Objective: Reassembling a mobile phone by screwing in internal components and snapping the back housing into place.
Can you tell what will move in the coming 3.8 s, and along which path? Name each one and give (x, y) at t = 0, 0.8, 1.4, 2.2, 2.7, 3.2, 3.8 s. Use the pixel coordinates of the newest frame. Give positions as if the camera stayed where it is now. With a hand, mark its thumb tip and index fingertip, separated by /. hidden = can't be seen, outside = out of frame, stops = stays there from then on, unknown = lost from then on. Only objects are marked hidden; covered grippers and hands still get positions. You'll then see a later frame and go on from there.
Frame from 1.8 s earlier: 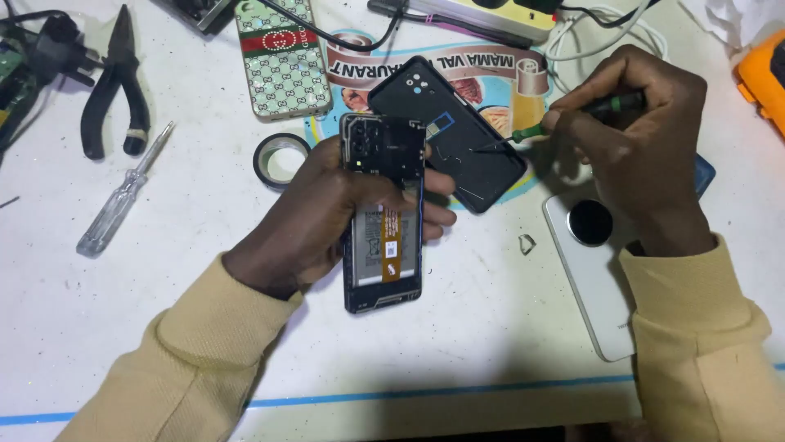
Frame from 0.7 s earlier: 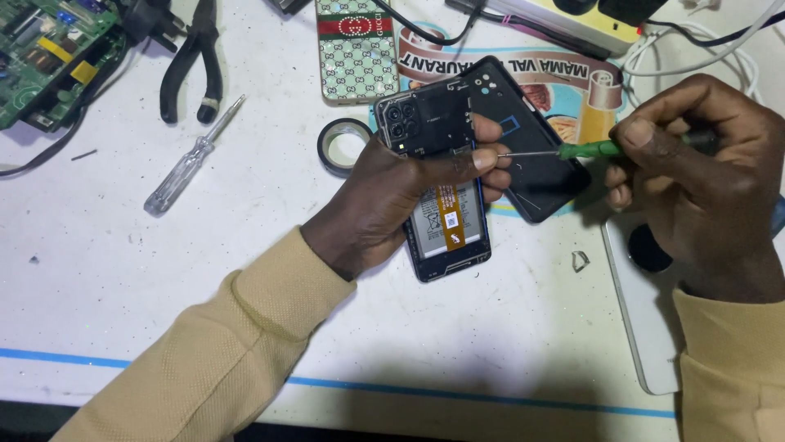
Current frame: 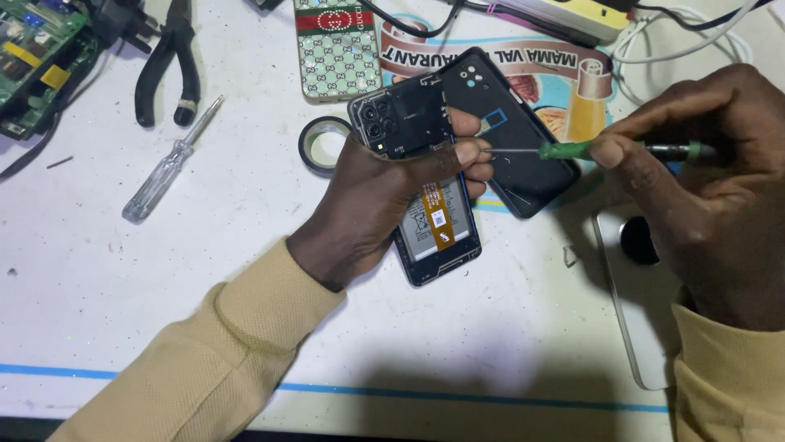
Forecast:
opened black smartphone with exposed battery: (417, 180) (432, 185) (424, 192) (395, 129) (395, 130) (396, 131) (391, 121)
green and black precision screwdriver: (596, 151) (623, 117) (636, 117) (543, 216) (500, 236) (490, 233) (483, 221)
left hand: (475, 149)/(474, 128) (465, 190)/(494, 126) (458, 157)/(480, 126) (381, 37)/(459, 86) (390, 50)/(442, 91) (388, 51)/(438, 91) (393, 51)/(414, 84)
right hand: (601, 133)/(638, 121) (622, 124)/(659, 98) (630, 117)/(665, 96) (527, 218)/(569, 200) (475, 236)/(503, 226) (469, 233)/(501, 221) (464, 218)/(489, 204)

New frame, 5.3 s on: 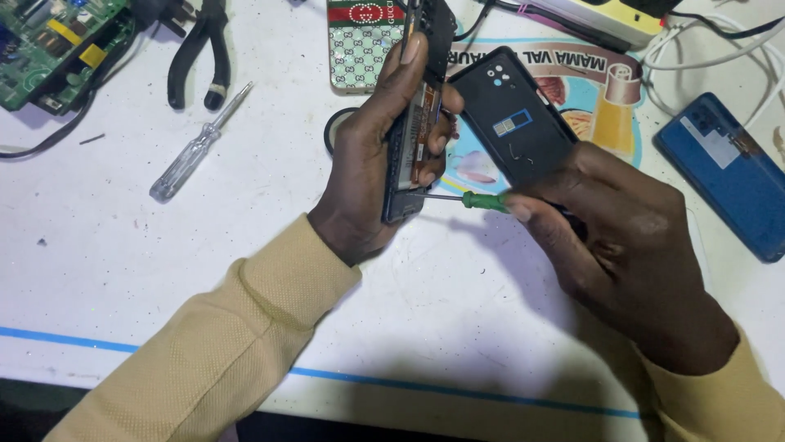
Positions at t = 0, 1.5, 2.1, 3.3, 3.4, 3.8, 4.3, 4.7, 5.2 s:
opened black smartphone with exposed battery: (418, 108) (423, 106) (429, 118) (433, 125) (431, 124) (429, 122) (447, 130) (476, 145) (442, 138)
green and black precision screwdriver: (507, 204) (607, 136) (700, 123) (656, 110) (687, 113) (683, 151) (686, 150) (673, 155) (667, 159)
left hand: (418, 53)/(436, 58) (453, 72)/(448, 36) (466, 110)/(493, 84) (462, 100)/(491, 89) (462, 99)/(491, 90) (475, 103)/(493, 108) (503, 155)/(511, 101) (532, 179)/(547, 131) (500, 139)/(512, 89)
right hand: (518, 205)/(515, 203) (608, 137)/(612, 116) (718, 113)/(725, 117) (651, 116)/(678, 88) (690, 112)/(711, 100) (694, 131)/(696, 137) (731, 132)/(733, 134) (703, 141)/(705, 141) (691, 154)/(707, 145)

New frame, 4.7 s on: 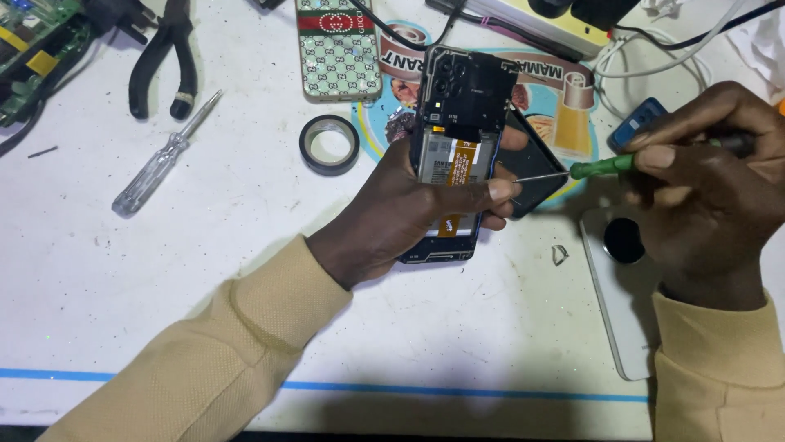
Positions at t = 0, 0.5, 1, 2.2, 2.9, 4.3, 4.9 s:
opened black smartphone with exposed battery: (455, 157) (422, 151) (416, 149) (403, 146) (401, 146) (406, 117) (406, 117)
green and black precision screwdriver: (632, 162) (627, 166) (605, 162) (575, 162) (558, 167) (506, 224) (499, 227)
left hand: (511, 188)/(520, 143) (478, 151)/(485, 104) (477, 142)/(476, 99) (459, 129)/(454, 86) (457, 124)/(447, 85) (379, 44)/(453, 70) (377, 43)/(452, 69)
right hand: (656, 149)/(658, 149) (648, 161)/(660, 153) (615, 153)/(631, 150) (583, 160)/(599, 147) (560, 174)/(581, 157) (490, 231)/(511, 212) (482, 234)/(503, 215)

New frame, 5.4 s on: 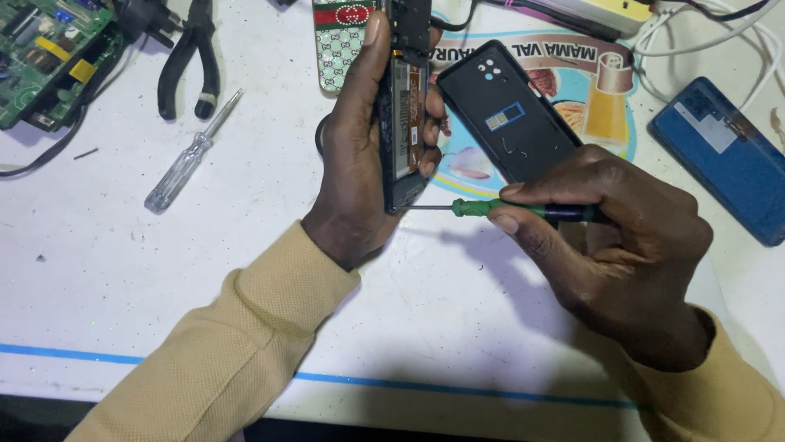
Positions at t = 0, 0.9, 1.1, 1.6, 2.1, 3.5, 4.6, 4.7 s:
opened black smartphone with exposed battery: (407, 101) (401, 98) (401, 98) (397, 98) (396, 97) (401, 100) (457, 139) (459, 140)
green and black precision screwdriver: (507, 209) (502, 208) (495, 202) (499, 203) (494, 205) (696, 112) (644, 146) (639, 147)
left hand: (372, 28)/(443, 45) (363, 30)/(439, 40) (371, 32)/(437, 35) (377, 34)/(438, 44) (374, 31)/(438, 47) (421, 53)/(442, 66) (517, 167)/(527, 123) (519, 170)/(531, 126)
right hand: (492, 211)/(517, 192) (507, 204)/(516, 198) (510, 208)/(501, 184) (521, 225)/(490, 174) (517, 207)/(496, 198) (693, 106)/(708, 94) (667, 132)/(669, 131) (659, 133)/(659, 132)

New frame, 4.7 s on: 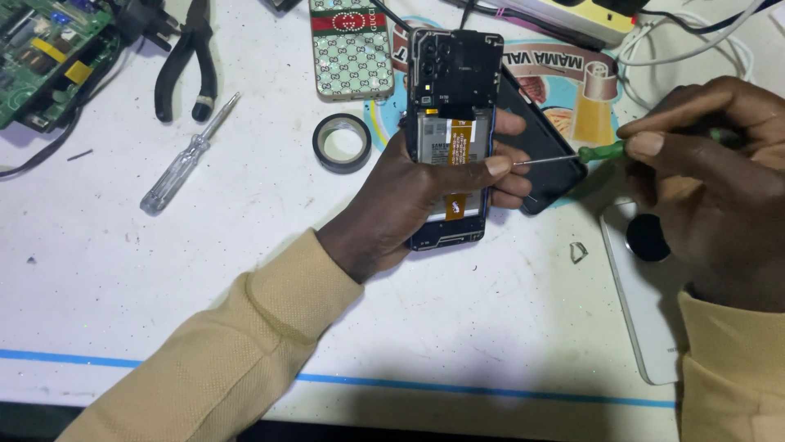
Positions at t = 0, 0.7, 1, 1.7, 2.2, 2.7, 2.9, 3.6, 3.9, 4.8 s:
opened black smartphone with exposed battery: (453, 141) (439, 135) (434, 135) (434, 129) (439, 133) (441, 136) (440, 136) (435, 132) (433, 131) (427, 129)
green and black precision screwdriver: (623, 149) (612, 150) (606, 156) (599, 171) (530, 213) (525, 216) stops
left hand: (509, 169)/(521, 128) (500, 153)/(503, 115) (498, 151)/(496, 115) (436, 68)/(490, 101) (387, 59)/(497, 103) (389, 63)/(496, 104) (390, 60)/(497, 104) (381, 58)/(493, 104) (377, 57)/(489, 103) (371, 56)/(476, 94)
right hand: (641, 135)/(641, 134) (617, 140)/(634, 134) (594, 147)/(619, 144) (601, 163)/(624, 146) (535, 200)/(550, 191) (527, 202)/(542, 197) (527, 206)/(543, 197) (522, 210)/(539, 196) stops

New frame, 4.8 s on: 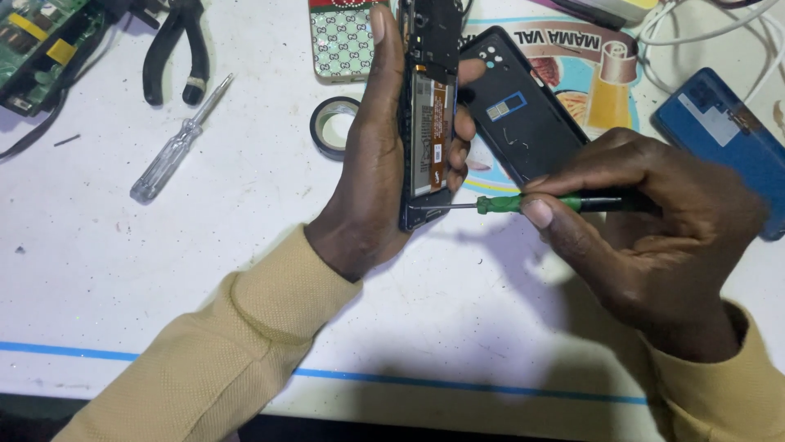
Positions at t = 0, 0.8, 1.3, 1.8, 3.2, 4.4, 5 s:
opened black smartphone with exposed battery: (430, 110) (425, 108) (425, 107) (416, 102) (407, 100) (414, 104) (410, 97)
green and black precision screwdriver: (530, 204) (525, 205) (527, 204) (517, 208) (509, 208) stops
left hand: (369, 27)/(484, 73) (365, 30)/(480, 64) (369, 30)/(481, 58) (356, 34)/(466, 50) (340, 25)/(462, 58) (354, 34)/(469, 54) (358, 27)/(465, 35)
right hand: (527, 196)/(547, 185) (514, 207)/(541, 185) (521, 199)/(541, 181) (520, 206)/(521, 201) (506, 208)/(506, 206) (502, 235)/(510, 183) (514, 216)/(511, 190)

